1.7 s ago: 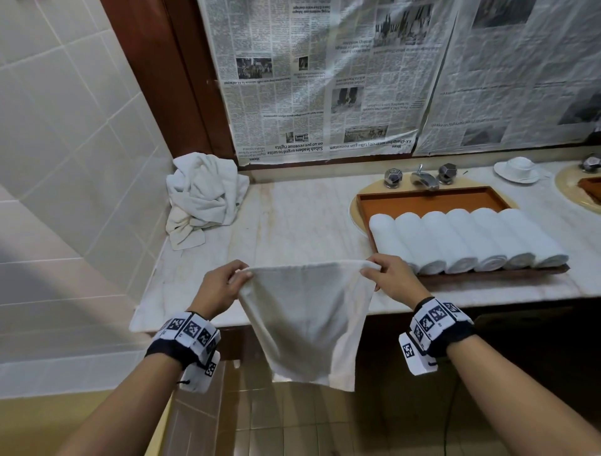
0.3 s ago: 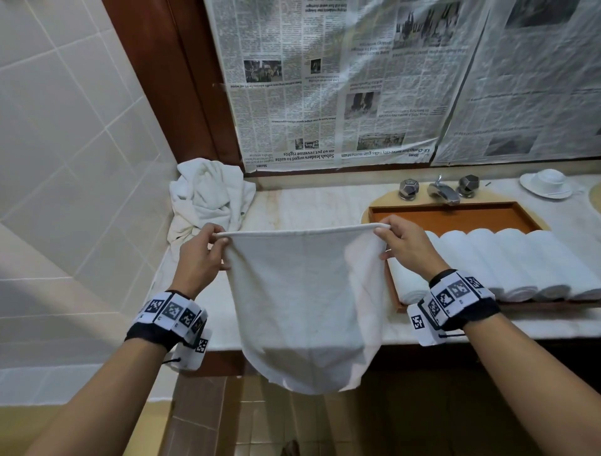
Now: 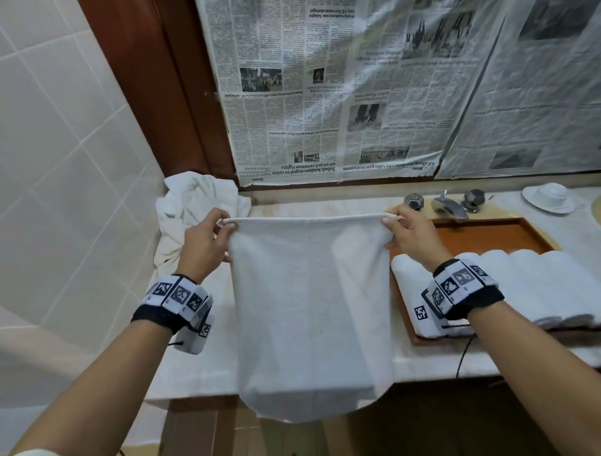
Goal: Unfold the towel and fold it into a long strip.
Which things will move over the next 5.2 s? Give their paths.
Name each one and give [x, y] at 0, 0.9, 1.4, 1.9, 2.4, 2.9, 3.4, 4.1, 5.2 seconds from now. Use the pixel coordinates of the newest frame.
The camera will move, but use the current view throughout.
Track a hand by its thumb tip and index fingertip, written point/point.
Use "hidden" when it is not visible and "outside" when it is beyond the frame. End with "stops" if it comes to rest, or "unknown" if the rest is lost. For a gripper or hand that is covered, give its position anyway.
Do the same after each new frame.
white hand towel: [312, 320] [312, 287] [311, 301] stops
left hand: [233, 223]/[232, 221] [258, 205]/[257, 207] [267, 223]/[259, 217] [275, 246]/[268, 238] [276, 279]/[268, 267] [267, 324]/[259, 305] [269, 334]/[251, 316] [263, 339]/[248, 332] [275, 346]/[270, 324]
right hand: [383, 218]/[385, 222] [355, 202]/[354, 205] [341, 211]/[346, 206] [334, 242]/[339, 232] [337, 273]/[344, 261] [341, 315]/[345, 296] [341, 335]/[349, 312] [304, 352]/[305, 326] [293, 348]/[296, 324]

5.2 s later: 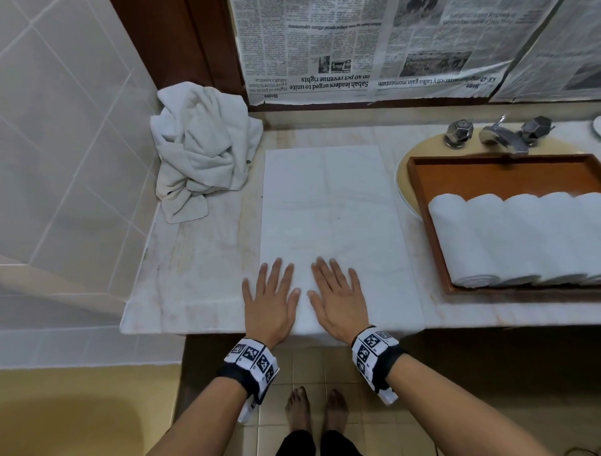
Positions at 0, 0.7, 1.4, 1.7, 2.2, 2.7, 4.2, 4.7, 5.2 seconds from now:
white hand towel: [333, 237] [333, 237] [333, 237] [333, 237] [333, 237] [333, 237] [331, 242] [329, 229] [311, 239]
left hand: [294, 289]/[288, 265] [279, 289]/[269, 263] [275, 282]/[263, 258] [317, 261]/[308, 237] [303, 234]/[292, 215] [305, 190]/[301, 176] [385, 157]/[388, 160] [346, 132]/[350, 129] [284, 169]/[282, 167]
right hand: [314, 291]/[317, 266] [360, 286]/[368, 260] [384, 278]/[394, 254] [342, 263]/[346, 241] [373, 226]/[375, 209] [352, 189]/[357, 173] [395, 198]/[399, 198] [368, 175]/[373, 171] [299, 206]/[298, 206]

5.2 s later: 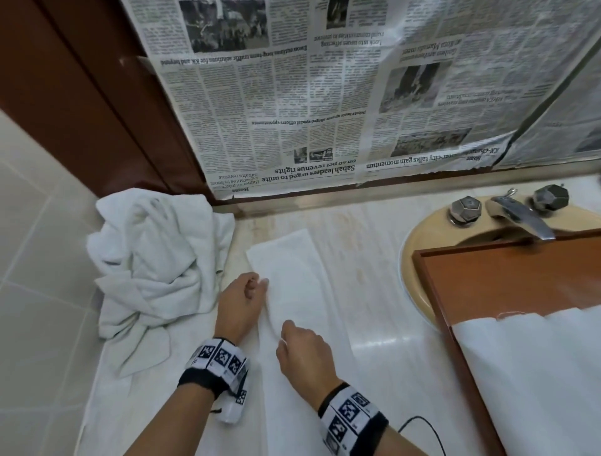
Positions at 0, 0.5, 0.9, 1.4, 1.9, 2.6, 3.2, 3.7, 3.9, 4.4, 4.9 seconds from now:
white hand towel: [305, 348] [309, 342] [307, 337] [306, 340] [304, 340] [308, 347] [317, 344] [317, 362] [316, 363] [314, 368] [309, 366]
left hand: [263, 282]/[261, 278] [257, 278]/[255, 271] [257, 271]/[254, 270] [268, 283]/[264, 263] [270, 282]/[261, 262] [297, 301]/[287, 276] [278, 299]/[275, 283] [292, 336]/[298, 331] [293, 336]/[297, 331] [267, 346]/[274, 344] [266, 356]/[263, 346]
right hand: [288, 339]/[286, 337] [285, 308]/[294, 305] [321, 261]/[325, 265] [306, 289]/[307, 277] [309, 287]/[311, 262] [312, 314]/[313, 294] [342, 313]/[339, 287] [348, 382]/[352, 385] [348, 389]/[353, 393] [267, 429]/[277, 437] [252, 438]/[263, 437]

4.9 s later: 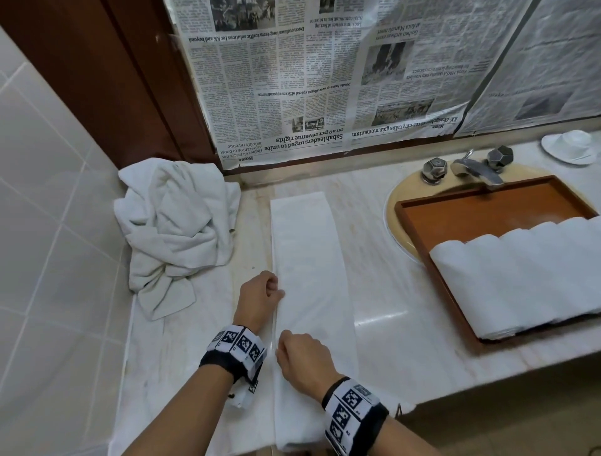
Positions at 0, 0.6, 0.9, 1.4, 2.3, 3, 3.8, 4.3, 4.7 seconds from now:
white hand towel: [315, 308] [314, 305] [315, 300] [314, 281] [322, 266] [329, 285] [325, 295] stops
left hand: [281, 292]/[278, 284] [277, 284]/[273, 291] [273, 282]/[272, 273] [296, 253]/[292, 236] [309, 260]/[304, 239] [315, 287]/[318, 286] [293, 306]/[290, 301] [305, 299]/[301, 277] [290, 294]/[284, 273]
right hand: [278, 347]/[285, 349] [332, 288]/[335, 272] [329, 282]/[329, 269] [321, 254]/[320, 235] [330, 262]/[328, 250] [357, 318]/[363, 314] [299, 364]/[308, 370] [325, 299]/[322, 288] [352, 282]/[352, 260]

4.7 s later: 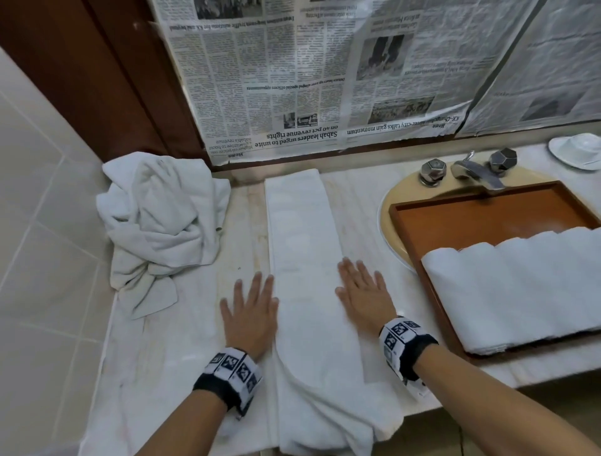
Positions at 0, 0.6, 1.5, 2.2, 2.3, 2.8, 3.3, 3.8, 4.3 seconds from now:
white hand towel: [310, 296] [326, 288] [328, 292] [328, 307] [328, 310] [330, 314] [326, 312] [320, 293] [321, 276]
left hand: [275, 297]/[270, 275] [305, 271]/[295, 249] [322, 332]/[322, 325] [307, 342]/[309, 341] [305, 346]/[308, 345] [290, 352]/[300, 349] [307, 364]/[303, 336] [305, 320]/[294, 289] [318, 318]/[311, 290]
right hand: [339, 287]/[341, 264] [333, 257]/[331, 237] [360, 330]/[353, 310] [353, 369]/[359, 367] [341, 387]/[349, 388] [298, 429]/[296, 421] [335, 362]/[333, 337] [328, 315]/[329, 279] [333, 307]/[327, 289]

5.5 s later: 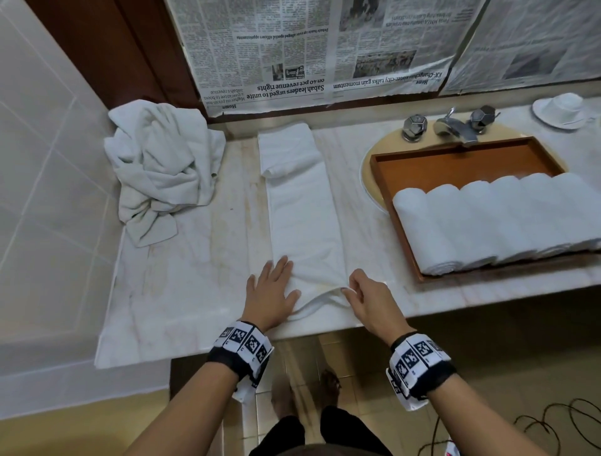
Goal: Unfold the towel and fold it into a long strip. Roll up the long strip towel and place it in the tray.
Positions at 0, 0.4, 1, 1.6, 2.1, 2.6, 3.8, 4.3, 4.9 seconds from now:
white hand towel: [302, 218] [303, 220] [306, 225] [307, 226] [306, 231] [306, 229] [303, 212] stops
left hand: [296, 289]/[289, 260] [309, 302]/[299, 272] [299, 311]/[295, 311] [299, 315]/[294, 316] [287, 333]/[288, 331] [305, 289]/[301, 265] [298, 292]/[293, 274] [308, 305]/[306, 290] [312, 298]/[303, 282]
right hand: [344, 289]/[354, 293] [345, 300]/[350, 295] [350, 310]/[355, 304] [354, 315]/[356, 307] [355, 339]/[355, 339] [319, 291]/[322, 267] [334, 303]/[333, 289] [342, 294]/[341, 293] [335, 284]/[337, 284]

